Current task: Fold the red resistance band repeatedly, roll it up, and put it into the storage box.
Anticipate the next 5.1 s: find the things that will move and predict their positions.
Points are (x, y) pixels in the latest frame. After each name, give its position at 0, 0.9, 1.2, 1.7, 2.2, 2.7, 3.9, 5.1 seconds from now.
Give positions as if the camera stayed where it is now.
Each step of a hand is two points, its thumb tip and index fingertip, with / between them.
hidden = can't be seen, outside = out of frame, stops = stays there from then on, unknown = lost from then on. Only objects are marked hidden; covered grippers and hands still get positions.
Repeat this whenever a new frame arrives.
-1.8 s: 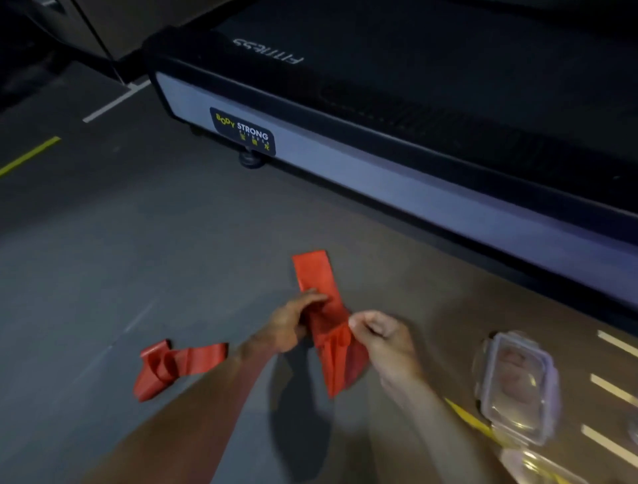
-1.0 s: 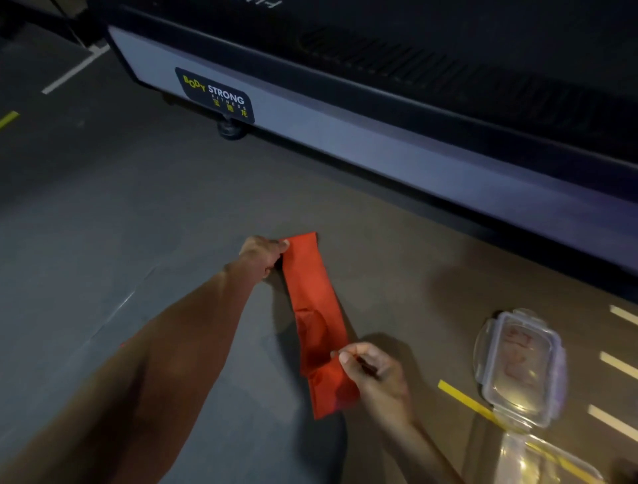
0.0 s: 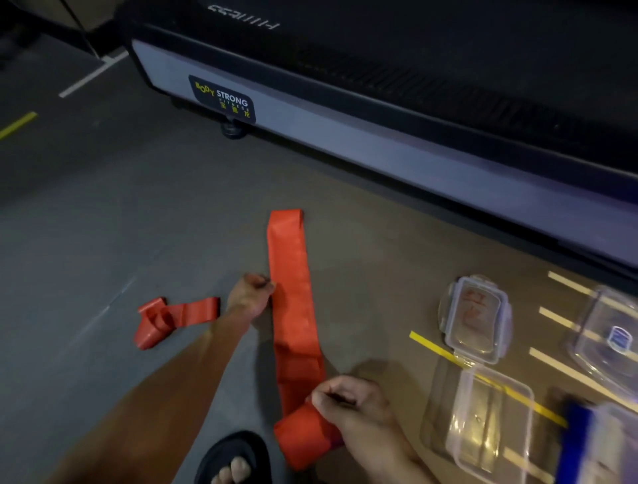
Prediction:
long flat red resistance band: (297, 339) (317, 352) (310, 357) (316, 367) (316, 368) (311, 341) (302, 288) (294, 309)
left hand: (274, 283)/(268, 289) (302, 324)/(302, 322) (298, 311)/(294, 311) (296, 306)/(295, 304) (299, 300)/(293, 305) (283, 236)/(275, 248) (282, 204)/(282, 205) (266, 226)/(264, 230)
right hand: (311, 399)/(312, 402) (316, 412)/(315, 414) (313, 419)/(313, 418) (332, 433)/(332, 440) (333, 443)/(333, 446) (319, 397)/(321, 399) (321, 312)/(323, 310) (313, 374)/(310, 368)

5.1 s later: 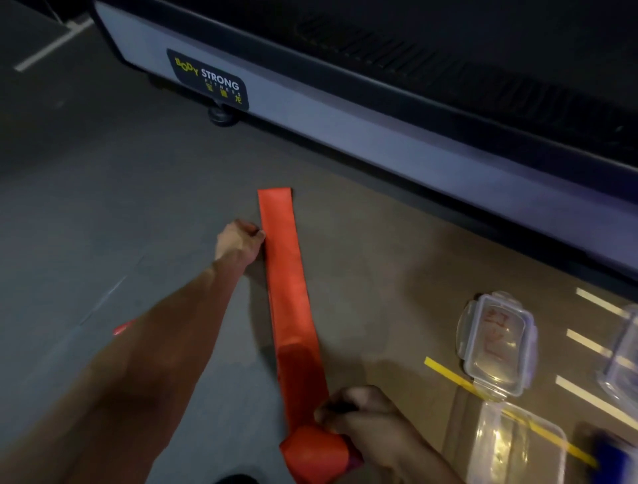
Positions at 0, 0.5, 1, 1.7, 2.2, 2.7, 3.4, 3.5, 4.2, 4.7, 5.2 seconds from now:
long flat red resistance band: (295, 337) (297, 361) (298, 380) (293, 371) (282, 375) (287, 343) (274, 380) (275, 378) (256, 480) hidden hidden
left hand: (261, 233)/(259, 237) (296, 328)/(297, 322) (294, 393)/(286, 392) (300, 438)/(296, 456) (270, 408)/(266, 411) (295, 390)/(291, 361) (267, 320)/(265, 290) (272, 317)/(265, 289) (243, 415)/(227, 363) unknown
right hand: (320, 425)/(317, 422) (308, 430)/(309, 434) (316, 469)/(315, 478) (322, 433)/(322, 446) (289, 290)/(288, 296) (291, 277)/(288, 280) (305, 291)/(299, 296) (308, 291)/(302, 296) (347, 366)/(337, 369) unknown

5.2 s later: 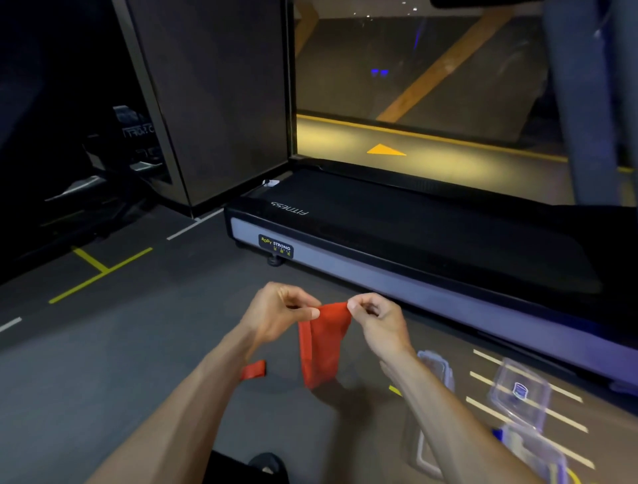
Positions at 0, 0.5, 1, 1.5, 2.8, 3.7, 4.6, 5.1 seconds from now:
left hand: (317, 315)/(319, 308) (312, 309)/(317, 304) (319, 310)/(323, 304) (319, 309)/(323, 307) (318, 316)/(319, 318) (323, 320)/(327, 316) (328, 317)/(328, 309) (332, 312)/(335, 304)
right hand: (350, 306)/(347, 307) (348, 304)/(346, 305) (347, 307)/(342, 298) (348, 307)/(344, 299) (337, 323)/(339, 322) (339, 318)/(343, 321) (335, 318)/(336, 322) (344, 303)/(337, 312)

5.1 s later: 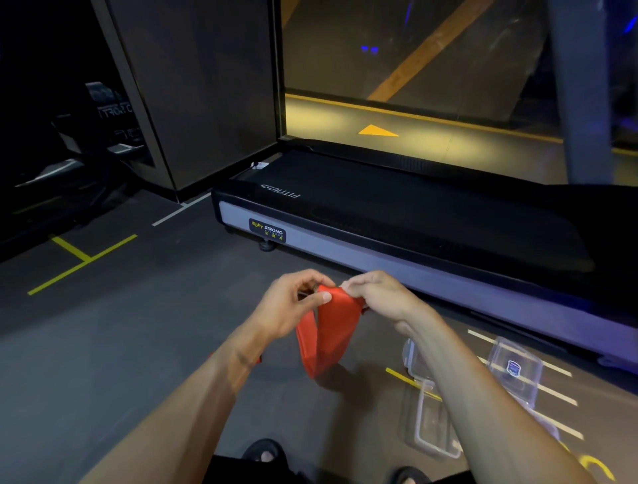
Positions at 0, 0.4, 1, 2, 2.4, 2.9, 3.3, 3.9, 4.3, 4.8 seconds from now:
long flat red resistance band: (329, 329) (329, 329) (334, 331) (339, 327) (345, 329) (344, 327) (350, 328) (345, 329) (346, 324) (355, 331)
left hand: (331, 296)/(334, 288) (332, 278)/(334, 280) (339, 265)/(343, 256) (341, 262)/(343, 267) (352, 265)/(353, 273) (352, 263)/(360, 248) (351, 274)/(358, 258) (350, 268)/(356, 263) (345, 264)/(355, 255) (348, 260)/(358, 248)
right hand: (343, 287)/(337, 296) (339, 281)/(340, 282) (352, 264)/(350, 272) (351, 269)/(350, 270) (358, 265)/(357, 273) (363, 259)/(366, 277) (361, 262)/(372, 288) (359, 267)/(360, 274) (359, 257)/(363, 276) (360, 253)/(367, 271)

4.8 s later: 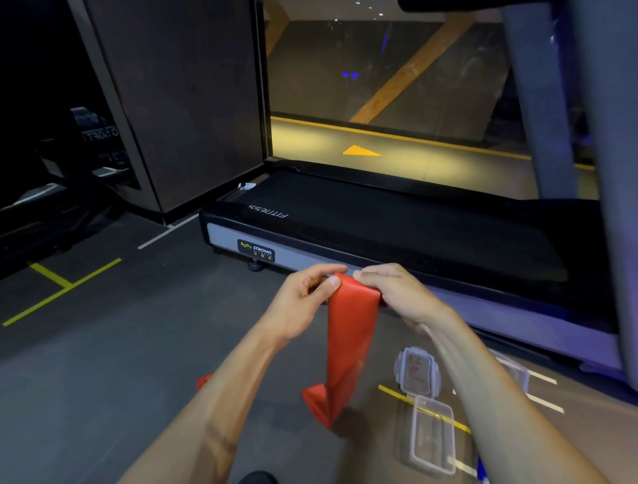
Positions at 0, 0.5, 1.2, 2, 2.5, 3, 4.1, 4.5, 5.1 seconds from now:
long flat red resistance band: (347, 349) (337, 350) (333, 342) (338, 343) (335, 346) (340, 345) (344, 351) (341, 351) (350, 357)
left hand: (338, 280)/(347, 269) (338, 282)/(344, 279) (336, 277)/(349, 269) (341, 283)/(347, 271) (341, 279)/(343, 287) (339, 282)/(347, 267) (339, 284)/(346, 269) (343, 283)/(347, 282) (343, 286)/(349, 269)

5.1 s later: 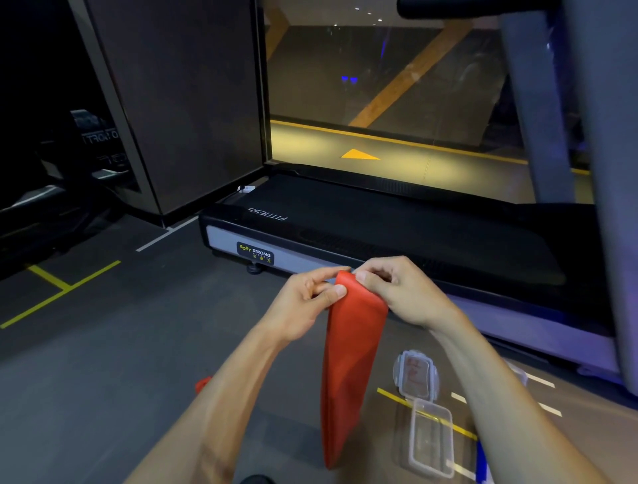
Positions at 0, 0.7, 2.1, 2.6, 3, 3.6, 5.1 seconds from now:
long flat red resistance band: (349, 359) (337, 359) (349, 338) (349, 334) (347, 351) (358, 345) (362, 356)
left hand: (342, 289)/(349, 272) (344, 283)/(345, 291) (342, 298)/(338, 288) (346, 289)/(339, 290) (352, 287)/(358, 287) (356, 287)/(358, 295) (366, 294)/(365, 307)
right hand: (357, 272)/(352, 284) (350, 286)/(353, 285) (358, 268)/(362, 267) (362, 263)/(366, 260) (367, 262)/(371, 266) (370, 267)/(382, 300) (368, 286)/(372, 296)

